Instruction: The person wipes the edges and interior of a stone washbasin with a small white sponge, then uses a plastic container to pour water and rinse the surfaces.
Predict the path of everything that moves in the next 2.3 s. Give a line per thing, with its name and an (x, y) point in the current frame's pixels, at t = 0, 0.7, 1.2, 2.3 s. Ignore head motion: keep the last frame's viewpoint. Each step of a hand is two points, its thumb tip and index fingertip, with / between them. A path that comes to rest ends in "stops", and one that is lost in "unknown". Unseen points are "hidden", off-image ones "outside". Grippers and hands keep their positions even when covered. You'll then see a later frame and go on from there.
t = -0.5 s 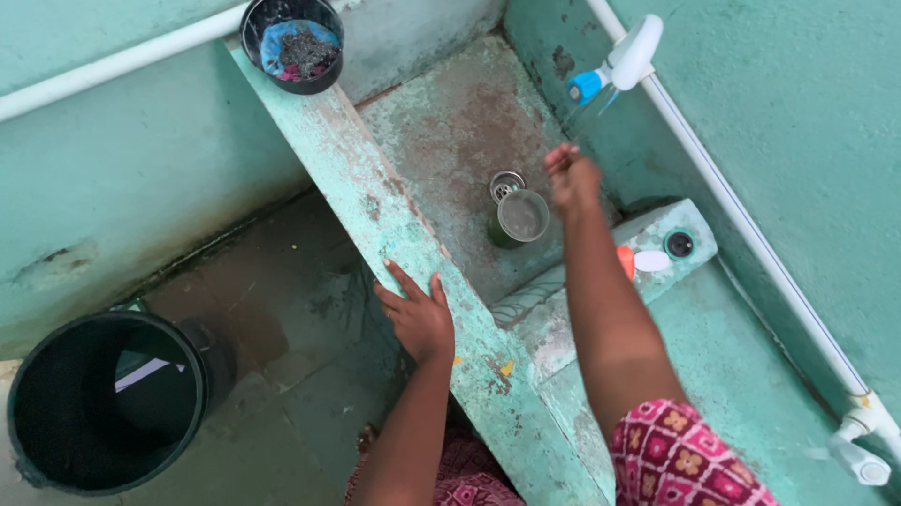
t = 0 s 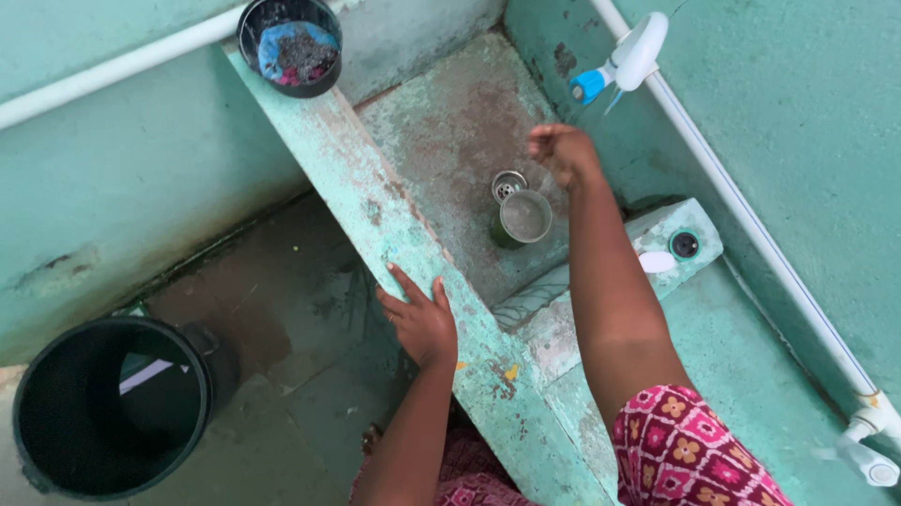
right hand: (552, 141)/(542, 131) (553, 178)/(554, 172) (518, 280)/(522, 279) (518, 273)/(527, 284)

